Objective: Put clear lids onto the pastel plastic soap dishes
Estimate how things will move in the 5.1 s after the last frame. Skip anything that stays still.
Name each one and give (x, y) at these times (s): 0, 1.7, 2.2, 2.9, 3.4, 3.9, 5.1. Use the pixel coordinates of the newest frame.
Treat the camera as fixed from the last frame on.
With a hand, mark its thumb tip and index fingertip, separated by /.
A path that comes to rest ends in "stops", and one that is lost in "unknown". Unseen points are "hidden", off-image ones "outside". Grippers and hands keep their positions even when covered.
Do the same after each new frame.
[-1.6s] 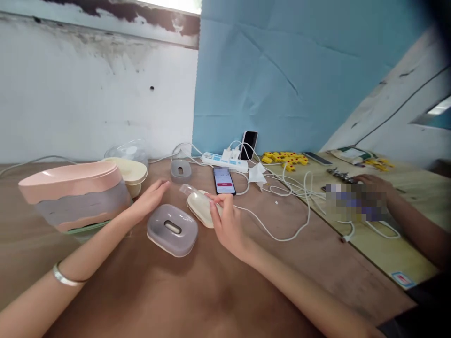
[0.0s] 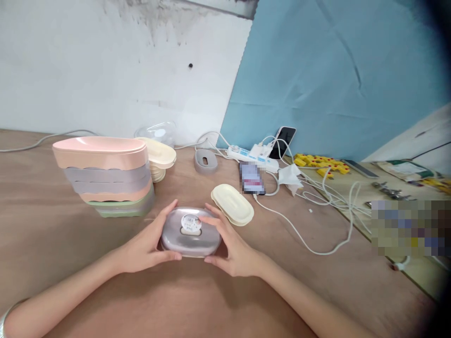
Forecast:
purple soap dish: (190, 235) (206, 191) stops
clear lid with sticker: (190, 229) (204, 185) stops
cream soap dish base: (233, 204) (233, 204) (233, 204) (244, 224) (188, 276) hidden (206, 236)
pink soap dish: (101, 152) (101, 152) (135, 180) (183, 219) (186, 237) (189, 234) (203, 236)
left hand: (180, 251)/(177, 201) (171, 234)/(192, 222) unknown
right hand: (205, 259)/(200, 219) (201, 245)/(197, 221) (203, 242)/(199, 224) (222, 244)/(222, 244) (206, 277)/(200, 285) (207, 260)/(201, 250) (204, 257)/(216, 236)

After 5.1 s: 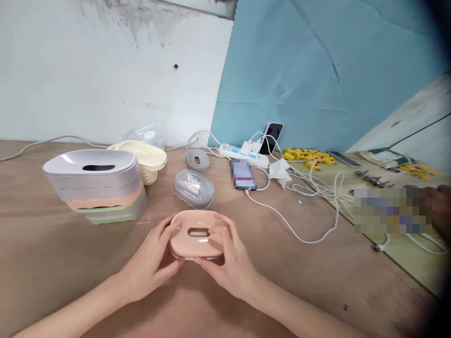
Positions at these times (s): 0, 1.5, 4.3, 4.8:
pink soap dish: (198, 235) (195, 237) (184, 237) (184, 237)
purple soap dish: (92, 168) (92, 168) (137, 145) (137, 154)
right hand: (198, 255)/(208, 234) (198, 259)/(200, 235) (135, 157)/(142, 142) (145, 179)/(140, 155)

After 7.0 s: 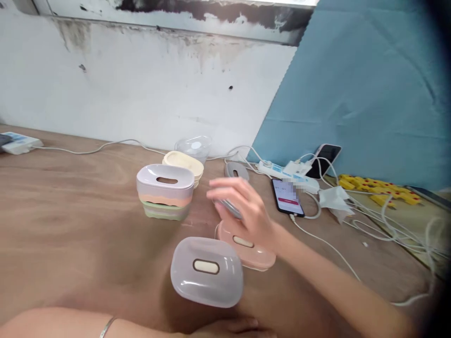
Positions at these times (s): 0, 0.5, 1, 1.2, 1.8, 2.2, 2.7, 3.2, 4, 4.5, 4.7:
purple soap dish: (207, 271) (207, 271) (207, 271) (207, 271) (207, 271) (207, 271) (207, 271) (194, 284) stops
clear lid with sticker: (194, 146) (194, 147) (234, 153) (228, 228) (208, 264) (207, 270) (206, 270) (194, 279) stops
clear lid with sticker: hidden hidden (193, 151) (193, 151) (193, 151) (193, 151) (193, 151) (193, 151) (193, 149) (251, 223) (252, 241)
right hand: (220, 204)/(207, 197) (212, 151)/(205, 148) (251, 166)/(258, 148) (249, 215)/(241, 204) (219, 240)/(214, 238) (222, 246)/(204, 242) (215, 322)/(200, 250) outside/(192, 259) (210, 158)/(207, 154) (278, 221)/(273, 208) (277, 237)/(272, 232)

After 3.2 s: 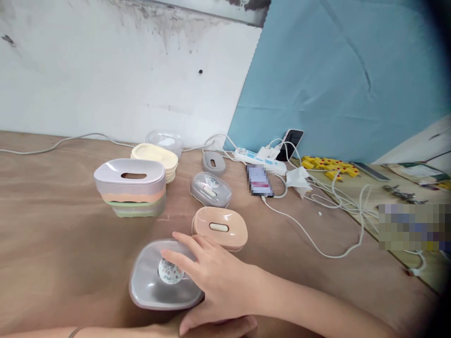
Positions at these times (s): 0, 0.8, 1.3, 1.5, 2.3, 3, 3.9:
pink soap dish: (220, 228) (220, 228) (220, 228) (220, 228) (220, 228) (217, 228) (162, 273)
clear lid with sticker: (164, 142) (164, 140) (220, 209) (224, 226) (216, 222) (218, 222) (162, 265)
left hand: outside/(256, 329) outside/(253, 330) outside/(256, 336) outside outside outside outside
right hand: outside/(163, 254) (183, 148)/(180, 144) (243, 204)/(241, 192) (245, 219)/(243, 214) (230, 231)/(228, 206) (225, 254)/(224, 212) (181, 320)/(189, 253)

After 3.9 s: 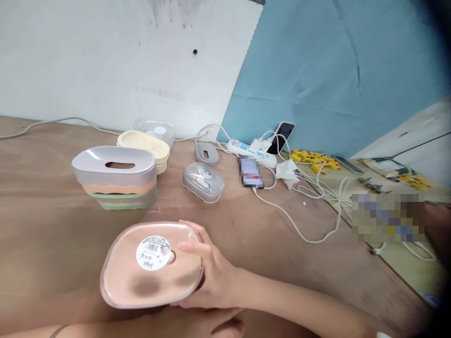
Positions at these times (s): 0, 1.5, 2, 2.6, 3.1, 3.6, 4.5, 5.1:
pink soap dish: (153, 266) (210, 183) stops
clear lid with sticker: (153, 258) (211, 174) stops
purple soap dish: (206, 153) (206, 153) (207, 147) (144, 129) (132, 137) (136, 140) (170, 239) (175, 252)
cream soap dish base: (144, 145) (144, 145) (144, 145) (144, 145) hidden hidden (135, 246) (163, 280)
right hand: (173, 309)/(181, 245) (226, 149)/(231, 139) (210, 142)/(213, 141) (150, 139)/(159, 104) (134, 148)/(141, 117) (137, 152)/(139, 125) (183, 267)/(164, 195) (184, 291)/(163, 228)

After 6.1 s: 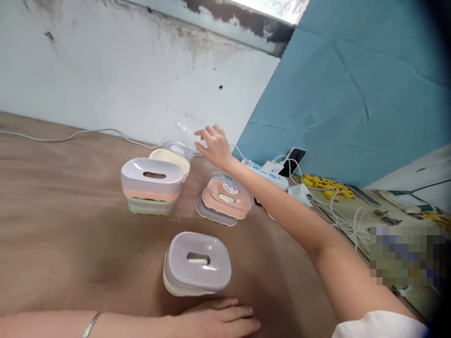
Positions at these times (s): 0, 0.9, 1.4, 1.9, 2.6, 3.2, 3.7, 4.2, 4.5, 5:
cream soap dish base: (183, 288) (183, 288) (187, 296) (193, 287) (191, 259) (189, 262) (189, 260) (189, 261) stops
clear lid with sticker: (189, 131) (212, 250) (218, 251) (219, 251) (215, 255) (214, 258) (215, 256) (215, 257) (214, 257) (212, 260)
right hand: (198, 143)/(196, 138) (231, 237)/(219, 230) (229, 273)/(222, 234) (223, 293)/(233, 232) (221, 292)/(229, 237) (222, 298)/(226, 238) (222, 303)/(224, 238) (223, 303)/(225, 240) (222, 302)/(224, 240) (220, 303)/(219, 241)

